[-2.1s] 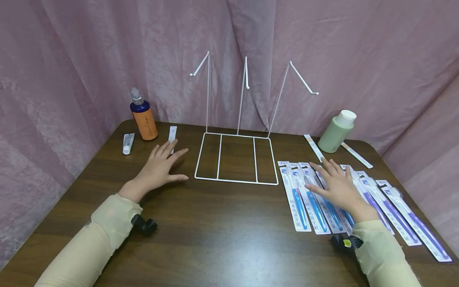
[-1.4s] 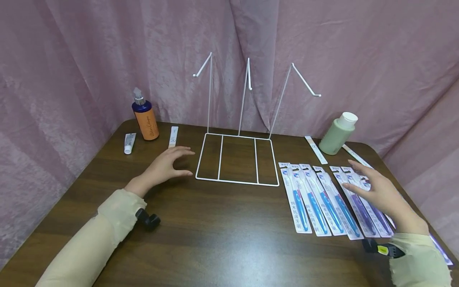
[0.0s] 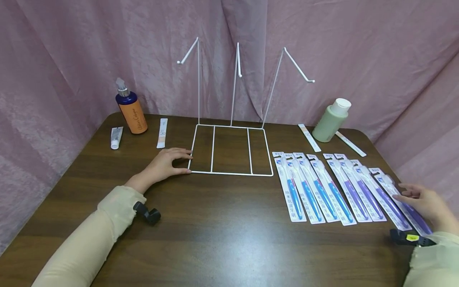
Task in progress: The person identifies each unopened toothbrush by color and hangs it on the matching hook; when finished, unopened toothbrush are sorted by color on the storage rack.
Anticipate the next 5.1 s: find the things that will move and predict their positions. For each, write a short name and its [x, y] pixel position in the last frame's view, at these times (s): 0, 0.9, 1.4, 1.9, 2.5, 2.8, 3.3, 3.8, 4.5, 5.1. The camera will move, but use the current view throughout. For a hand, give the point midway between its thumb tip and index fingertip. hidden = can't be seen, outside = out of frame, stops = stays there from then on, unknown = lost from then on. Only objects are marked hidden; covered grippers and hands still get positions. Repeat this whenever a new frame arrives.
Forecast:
purple toothbrush pack: [407, 206] [401, 200] [407, 187] [392, 147] [349, 121] [331, 116] [314, 120] [302, 114] [288, 100] [281, 91]
right hand: [393, 191] [398, 196] [404, 180] [394, 143] [349, 121] [334, 116] [317, 119] [303, 115] [289, 100] [281, 92]

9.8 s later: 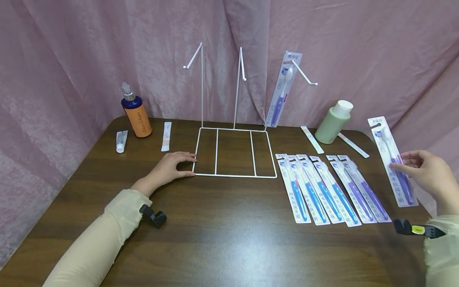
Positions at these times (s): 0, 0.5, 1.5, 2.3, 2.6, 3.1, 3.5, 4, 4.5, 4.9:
purple toothbrush pack: [392, 162] [373, 138] [328, 117] [309, 117] [302, 113] [292, 105] [288, 100] [285, 95] stops
right hand: [393, 162] [375, 142] [330, 126] [312, 125] [303, 122] [291, 114] [286, 109] [282, 105] [282, 103] [289, 100]

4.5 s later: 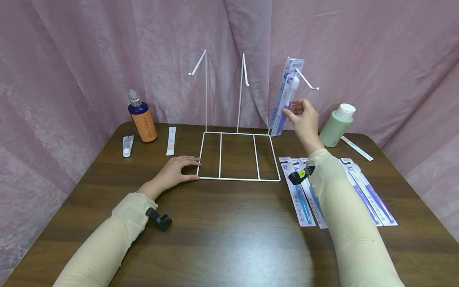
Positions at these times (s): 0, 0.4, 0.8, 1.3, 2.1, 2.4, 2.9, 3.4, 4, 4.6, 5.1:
purple toothbrush pack: [369, 192] [369, 192] [369, 192] [369, 192] [369, 192] [369, 192] [369, 192] [365, 192] [366, 192] [376, 177] [373, 155]
right hand: [284, 107] [291, 103] [303, 104] [326, 119] [355, 157] [360, 169] [362, 184] [363, 187] [365, 186] [377, 172] [374, 153]

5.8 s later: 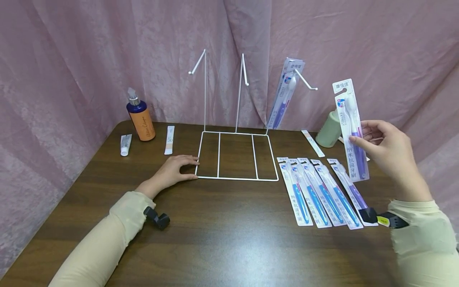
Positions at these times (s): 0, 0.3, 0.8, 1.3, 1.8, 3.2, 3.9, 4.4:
purple toothbrush pack: [351, 130] [339, 124] [325, 125] [312, 124] [301, 116] [286, 102] stops
right hand: [352, 133] [341, 128] [326, 129] [313, 129] [300, 121] [284, 109] [296, 111] [314, 119]

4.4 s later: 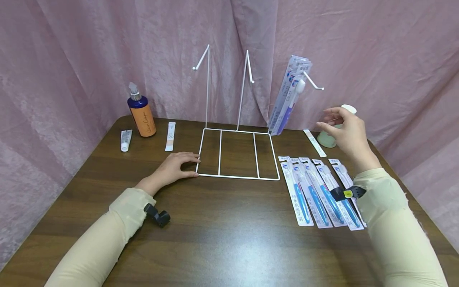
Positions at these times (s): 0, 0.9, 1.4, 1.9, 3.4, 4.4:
purple toothbrush pack: [349, 183] [349, 183] [349, 183] [349, 183] [363, 180] [354, 131]
right hand: [317, 118] [348, 151] [350, 169] [348, 184] [358, 176] [348, 135]

